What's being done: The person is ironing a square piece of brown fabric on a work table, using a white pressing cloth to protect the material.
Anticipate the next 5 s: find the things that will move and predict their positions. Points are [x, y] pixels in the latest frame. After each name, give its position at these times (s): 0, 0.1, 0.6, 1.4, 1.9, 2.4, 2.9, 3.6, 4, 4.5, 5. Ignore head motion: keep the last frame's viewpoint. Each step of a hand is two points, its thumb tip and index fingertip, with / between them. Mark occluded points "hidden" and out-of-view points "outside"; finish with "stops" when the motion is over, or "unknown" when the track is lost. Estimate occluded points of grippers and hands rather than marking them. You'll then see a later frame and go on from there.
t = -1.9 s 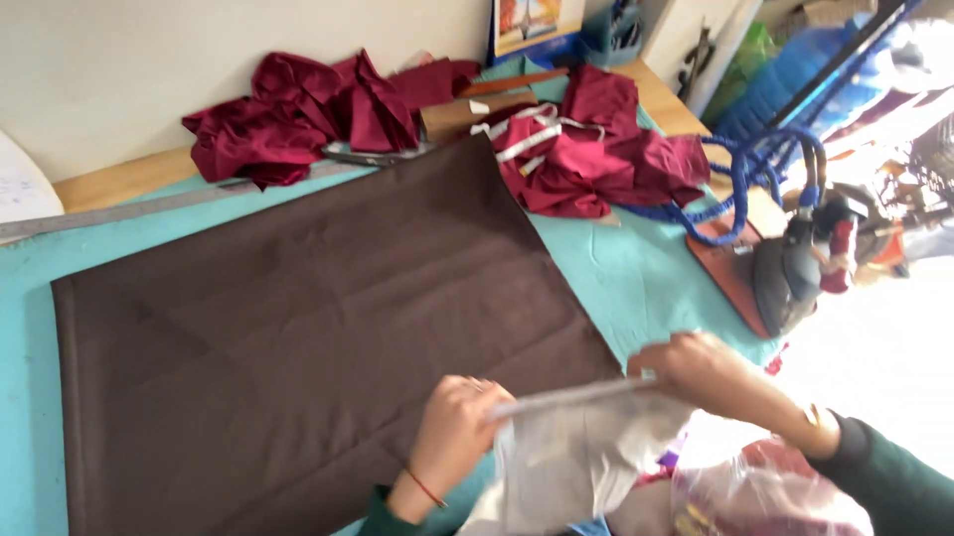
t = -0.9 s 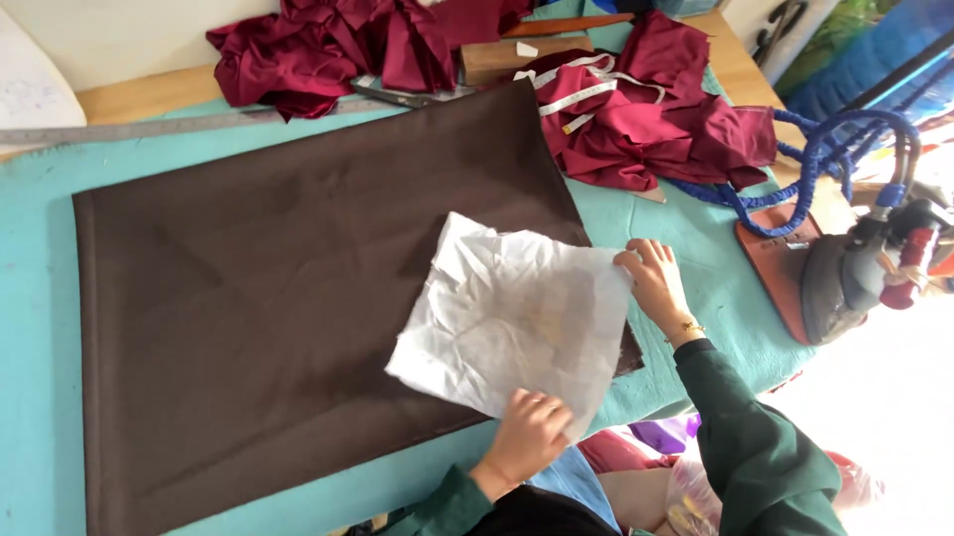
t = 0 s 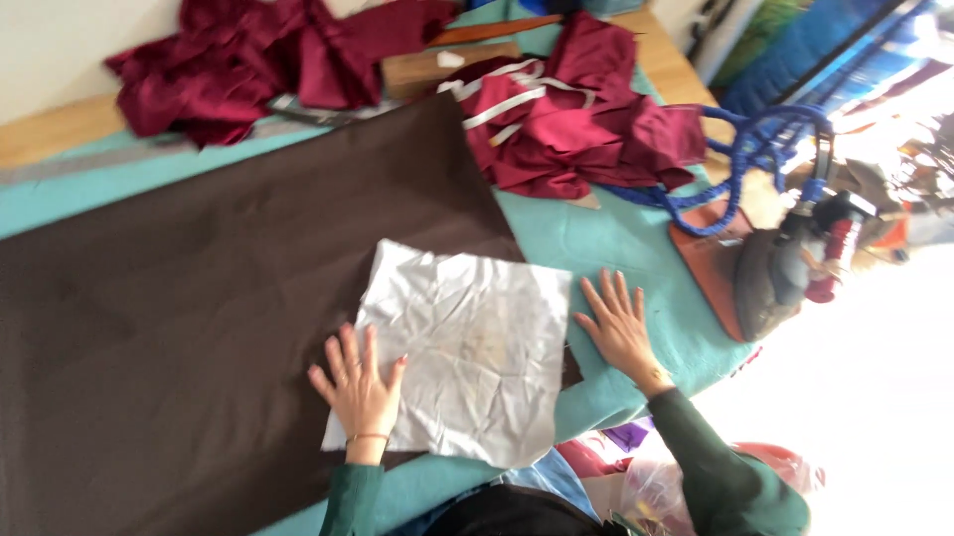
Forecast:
white pressing cloth: [459, 354] [448, 352] [448, 352] [448, 352] [448, 352] [448, 352] [426, 356] [413, 376] stops
steam iron with blue hose: [786, 271] [786, 271] [783, 281] [511, 345] [456, 365] [455, 356] [452, 356] [468, 373] [489, 413] [440, 336] [440, 334]
left hand: [403, 360]/[369, 328] [420, 354]/[382, 321] [491, 334]/[467, 293] [467, 467]/[464, 435] [448, 480]/[449, 445] [448, 481]/[447, 446] [375, 323]/[388, 302] [394, 290]/[410, 275] [400, 281]/[418, 275] [400, 274]/[413, 268] [435, 294]/[428, 280]
right hand: [578, 318]/[583, 280] [640, 320]/[651, 282] [819, 268]/[817, 229] [532, 330]/[516, 315] [428, 384]/[452, 342] [421, 361]/[455, 330] [420, 372]/[445, 328] [442, 403]/[465, 362] [460, 433]/[484, 388] [406, 353]/[431, 315] [402, 352]/[430, 316]

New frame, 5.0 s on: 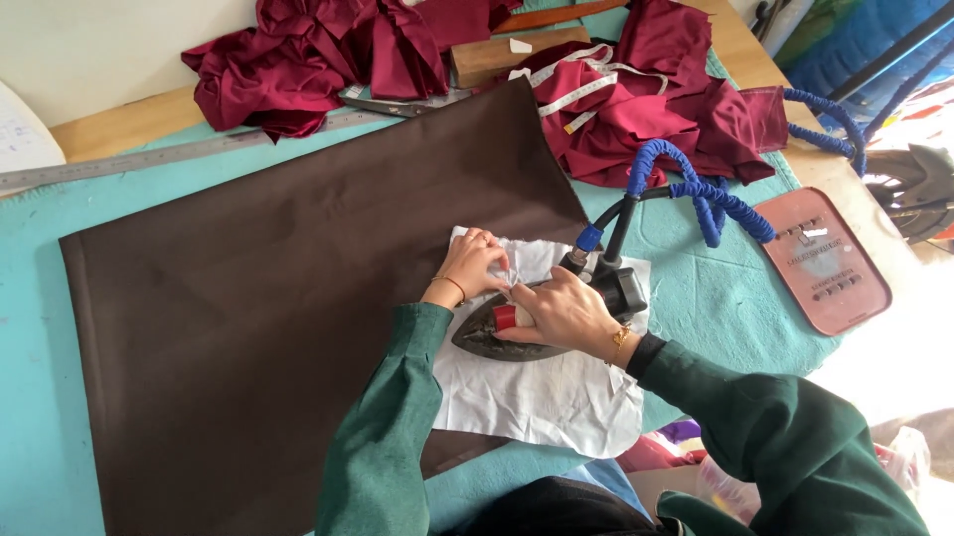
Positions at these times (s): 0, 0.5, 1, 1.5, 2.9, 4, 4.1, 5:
steam iron with blue hose: [532, 322] [525, 317] [529, 321] [527, 322] [524, 303] [520, 273] stops
left hand: [509, 283]/[501, 268] [440, 218]/[435, 214] [557, 451]/[552, 416] [563, 459]/[550, 414] [565, 431]/[556, 407] [559, 427]/[553, 407] [558, 428]/[551, 412] [558, 427]/[554, 396]
right hand: [499, 339]/[526, 303] [499, 346]/[519, 301] [502, 339]/[520, 293] [497, 332]/[526, 295] [494, 294]/[521, 269] [488, 246]/[527, 232] [488, 244]/[526, 235] [488, 239]/[527, 229]

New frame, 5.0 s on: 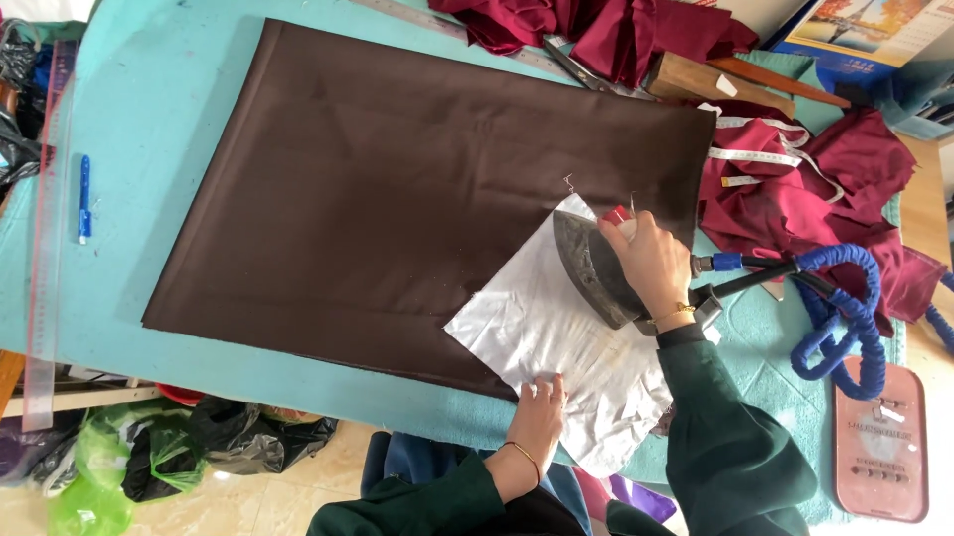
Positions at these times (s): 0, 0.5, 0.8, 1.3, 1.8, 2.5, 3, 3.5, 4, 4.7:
steam iron with blue hose: [614, 268] [615, 275] [616, 302] [614, 314] [614, 295] [614, 294] [614, 293] [614, 291] [615, 290] [624, 271]
left hand: [547, 421]/[558, 396] [550, 424]/[566, 389] [548, 447]/[559, 415] [548, 455]/[563, 409] [538, 479]/[546, 420] [484, 325]/[470, 285] [487, 303]/[470, 261] [301, 295]/[256, 273] [549, 433]/[562, 378] [543, 435]/[558, 383]
right hand: [604, 223]/[639, 237] [602, 243]/[626, 233] [598, 287]/[632, 280] [591, 304]/[625, 275] [595, 266]/[637, 269] [592, 269]/[638, 263] [596, 268]/[642, 262] [597, 264]/[639, 262] [603, 261]/[632, 254] [622, 227]/[652, 244]

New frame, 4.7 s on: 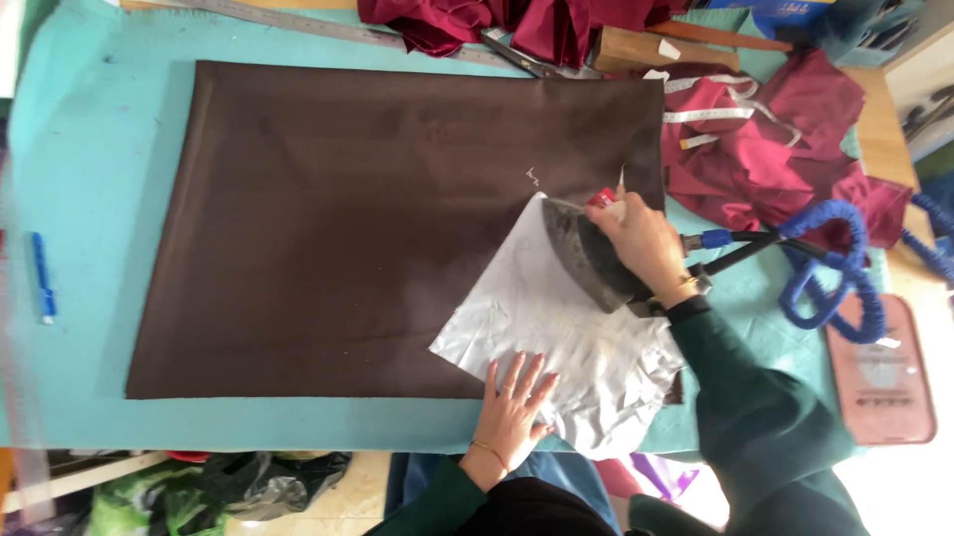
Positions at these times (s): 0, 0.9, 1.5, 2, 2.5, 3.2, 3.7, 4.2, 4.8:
white pressing cloth: [555, 328] [591, 323] [672, 302] [437, 273] [427, 264] stops
steam iron with blue hose: [601, 253] [695, 473] [763, 509] [766, 486] [762, 488] [775, 506] [769, 503] [761, 503] [761, 516]
left hand: [553, 429]/[558, 374] [518, 310]/[505, 293] [627, 237]/[620, 234] [369, 315]/[343, 283] [526, 369]/[532, 334] [623, 367]/[626, 362] [522, 265]/[531, 265] [521, 272]/[529, 272] [629, 348]/[636, 309]
right hand: [591, 210]/[624, 221] [678, 449]/[707, 423] [775, 478]/[785, 445] [768, 460]/[779, 425] [761, 467]/[770, 432] [779, 488]/[788, 451] [770, 487]/[780, 454] [766, 487]/[777, 450] [764, 504]/[775, 462]

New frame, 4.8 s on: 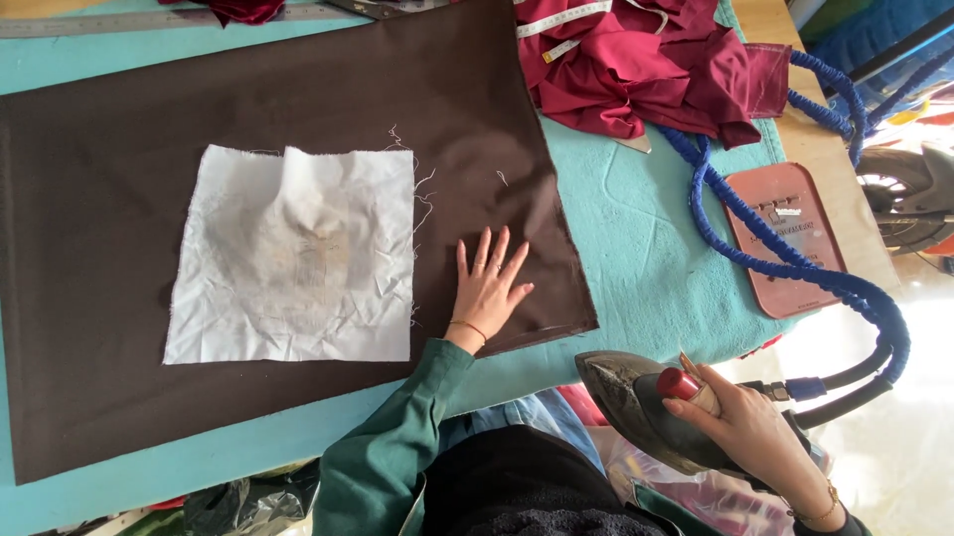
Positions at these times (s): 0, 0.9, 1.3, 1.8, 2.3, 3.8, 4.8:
white pressing cloth: [295, 256] [295, 256] [295, 256] [109, 346] [75, 355] [75, 355] [73, 343]
steam iron with blue hose: [674, 417] [667, 426] [646, 444] [570, 450] [538, 486] [601, 474] [576, 427]
left hand: [534, 285]/[530, 244] [593, 328]/[603, 294] [417, 267]/[378, 230] [18, 415]/outside [445, 337]/[459, 311] [537, 239]/[527, 194] [152, 357]/[146, 369]
right hand: [672, 405]/[683, 360] [666, 422]/[676, 379] [640, 438]/[653, 393] [560, 442]/[584, 414] [521, 474]/[556, 463] [589, 466]/[608, 428] [572, 425]/[582, 377]

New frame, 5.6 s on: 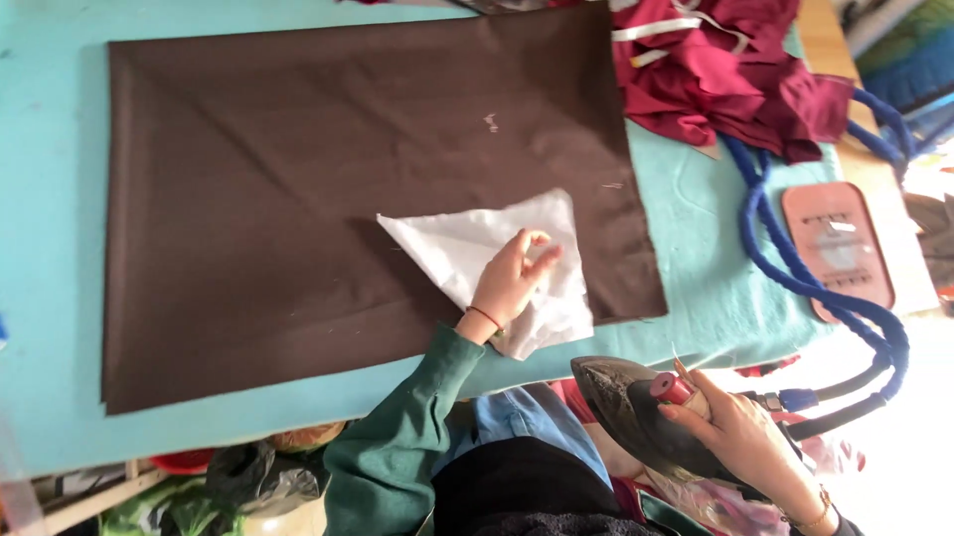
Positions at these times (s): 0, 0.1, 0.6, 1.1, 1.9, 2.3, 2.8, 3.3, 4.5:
white pressing cloth: [507, 265] [510, 267] [516, 267] [474, 287] [550, 231] [542, 257] [513, 295] stops
steam iron with blue hose: [666, 418] [676, 421] [685, 403] [691, 393] [712, 402] [703, 359] [532, 309] [492, 299] [488, 299]
left hand: [549, 251]/[540, 245] [550, 266]/[539, 244] [504, 284]/[497, 287] [367, 301]/[364, 301] [602, 273]/[607, 227] [540, 359]/[536, 355] [493, 390]/[483, 370] [472, 403]/[465, 385] [361, 358]/[355, 353]
right hand: [666, 408]/[675, 369] [677, 410]/[685, 372] [684, 392]/[693, 355] [689, 381]/[693, 342] [713, 390]/[720, 351] [706, 345]/[710, 302] [512, 320]/[526, 270] [468, 317]/[479, 270] [465, 324]/[489, 285]

